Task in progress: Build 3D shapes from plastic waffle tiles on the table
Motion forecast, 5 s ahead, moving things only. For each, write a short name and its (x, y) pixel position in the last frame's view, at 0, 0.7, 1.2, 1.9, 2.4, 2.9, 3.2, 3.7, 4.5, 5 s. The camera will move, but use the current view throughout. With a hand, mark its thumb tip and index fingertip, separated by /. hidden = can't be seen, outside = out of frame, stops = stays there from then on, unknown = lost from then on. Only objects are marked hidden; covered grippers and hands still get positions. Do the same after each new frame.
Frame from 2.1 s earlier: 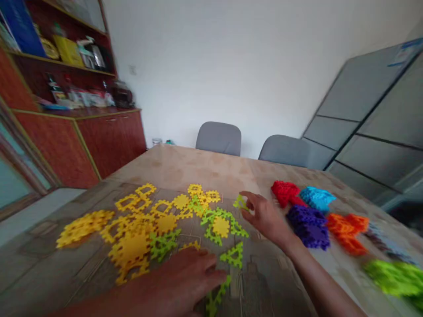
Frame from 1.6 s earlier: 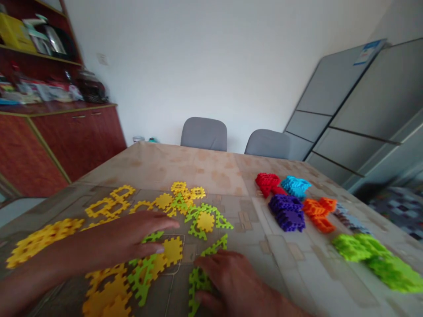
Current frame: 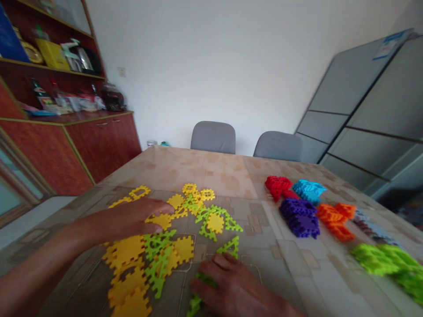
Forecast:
green triangular waffle tile: (200, 291) (198, 257) stops
solid yellow square tile: (127, 250) (131, 245) (141, 235) (151, 259) (165, 257) (188, 308) outside outside outside hidden
solid yellow square tile: (215, 224) (215, 224) (215, 224) (215, 224) (214, 221) (216, 222) (219, 290) (217, 304) (222, 308) (225, 311)
solid yellow square tile: (131, 306) (131, 306) (131, 306) (131, 306) (131, 306) (131, 306) (131, 306) outside (119, 309) outside
left hand: (162, 223)/(173, 211) (120, 261)/(149, 230) (138, 245)/(154, 217) (133, 277)/(163, 243) (155, 273)/(177, 242) outside/(203, 309) (141, 272)/(158, 249) outside/(134, 264) (124, 314)/(143, 265) outside/(177, 290)
right hand: (197, 302)/(198, 290) (209, 255)/(198, 243) (207, 260)/(198, 249) (209, 255)/(200, 246) (216, 233)/(213, 210) (217, 232)/(212, 205) (226, 310)/(206, 254) outside/(200, 272) outside/(172, 290) outside/(212, 277)

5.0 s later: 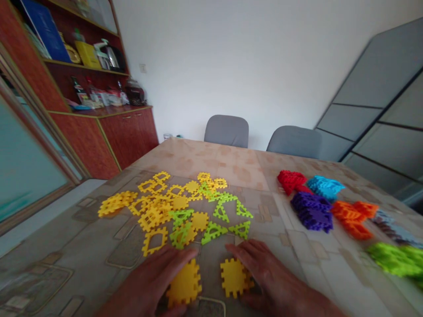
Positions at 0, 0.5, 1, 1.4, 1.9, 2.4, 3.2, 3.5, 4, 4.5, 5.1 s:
solid yellow square tile: (235, 276) (244, 275) (242, 272) (243, 274) (242, 273) (244, 271) stops
solid yellow square tile: (184, 283) (216, 277) (215, 280) (215, 280) hidden hidden hidden hidden hidden hidden hidden
solid yellow square tile: (199, 222) (199, 222) (200, 222) (219, 243) (215, 278) stops
solid yellow square tile: (179, 203) (179, 203) (179, 203) (179, 203) (179, 203) (179, 203) (179, 202) (180, 201) (180, 199) (202, 223) (194, 219)
left hand: (175, 296)/(195, 253) (206, 289)/(221, 253) (194, 229)/(209, 213) (214, 250)/(228, 218) (213, 306)/(228, 252) (210, 293)/(224, 254) (179, 208)/(185, 197) (176, 206)/(184, 198) (177, 196)/(179, 194) (197, 213)/(204, 211) (194, 225)/(206, 204)
right hand: (245, 299)/(224, 250) (254, 306)/(233, 249) (251, 297)/(229, 244) (258, 259)/(246, 228) (251, 300)/(237, 245) (254, 295)/(232, 246) (250, 294)/(232, 245) (250, 293)/(231, 245) (252, 292)/(233, 244) stops

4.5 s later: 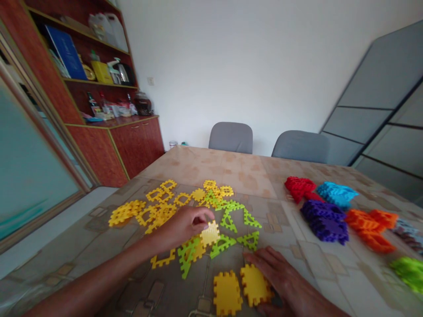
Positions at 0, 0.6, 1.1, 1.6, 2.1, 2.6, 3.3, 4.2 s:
solid yellow square tile: (256, 284) (255, 284) (256, 283) (259, 286) (260, 287) (254, 283) (229, 294) (229, 294)
solid yellow square tile: (210, 233) (202, 229) (196, 256) (194, 252) (195, 248) (194, 247) (215, 275) (200, 288)
left hand: (205, 223)/(212, 221) (202, 236)/(213, 213) (190, 262)/(207, 237) (189, 259)/(204, 230) (191, 256)/(204, 226) (191, 252)/(203, 223) (203, 286)/(226, 243) (191, 302)/(213, 255)
right hand: (266, 311)/(241, 260) (265, 309)/(243, 259) (265, 309)/(242, 257) (269, 312)/(244, 255) (274, 313)/(245, 255) (265, 314)/(244, 248) (254, 299)/(235, 247) (256, 278)/(238, 246)

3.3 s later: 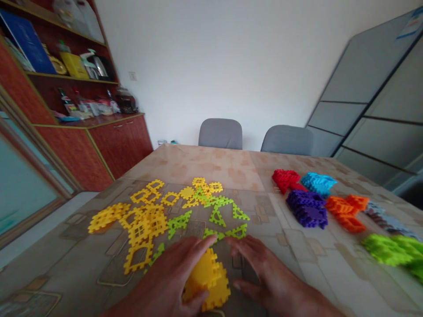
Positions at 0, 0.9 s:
solid yellow square tile: (202, 270) (187, 285)
left hand: (191, 282)/(213, 238) (180, 299)/(200, 251)
right hand: (241, 288)/(222, 241) (243, 268)/(225, 240)

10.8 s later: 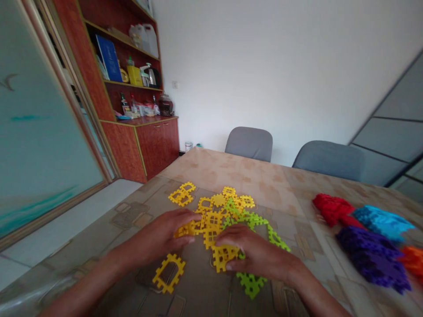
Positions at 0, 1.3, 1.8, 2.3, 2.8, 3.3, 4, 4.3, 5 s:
yellow window-grid square tile: (225, 257) (226, 255) (232, 247) (231, 250) (230, 252) hidden hidden hidden (230, 255)
yellow window-grid square tile: hidden (194, 253) (199, 258) (209, 274) (209, 275) (208, 275) (209, 277) (208, 276) hidden
stack of yellow window-grid tiles: (188, 229) (181, 233) (178, 233) (175, 234) (174, 231) (175, 227) (178, 218) (184, 222) (209, 274)
left hand: (193, 237)/(202, 218) (182, 249)/(195, 229) (193, 278)/(208, 249) (174, 222)/(177, 214) (167, 246)/(184, 215) (172, 238)/(183, 216) (173, 225)/(184, 201) (179, 233)/(192, 202) (203, 297)/(227, 246)
right hand: (228, 264)/(215, 248) (227, 273)/(220, 241) (237, 259)/(228, 238) (211, 294)/(207, 261) (234, 268)/(225, 242) (208, 299)/(208, 264) (214, 291)/(209, 261) (209, 306)/(206, 264) (239, 253)/(234, 239)

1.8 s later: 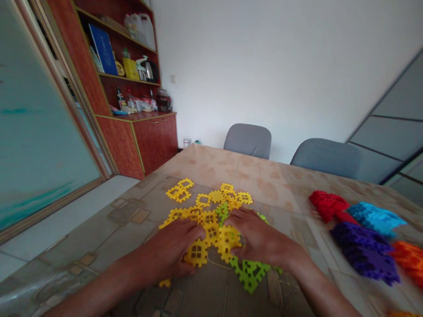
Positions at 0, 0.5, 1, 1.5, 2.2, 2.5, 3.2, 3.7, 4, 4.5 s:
yellow window-grid square tile: (196, 253) (206, 268) (205, 269) (204, 269) (205, 271) (205, 270) hidden hidden hidden hidden
stack of yellow window-grid tiles: (175, 229) (172, 229) (172, 226) (172, 222) (175, 213) (181, 217) (206, 268) (205, 269) (206, 265) (209, 270)
left hand: (190, 272)/(205, 243) (171, 218)/(174, 210) (164, 241)/(182, 211) (169, 233)/(181, 212) (170, 220)/(182, 197) (176, 228)/(189, 198) (200, 290)/(224, 241) (187, 277)/(219, 245) (193, 285)/(219, 241) (199, 294)/(218, 247)
right hand: (233, 253)/(225, 234) (207, 287)/(204, 255) (231, 262)/(222, 237) (204, 292)/(205, 258) (211, 284)/(206, 256) (205, 299)/(203, 259) (235, 247)/(231, 234) (238, 268)/(222, 240) (234, 269)/(224, 238) (233, 269)/(226, 237)

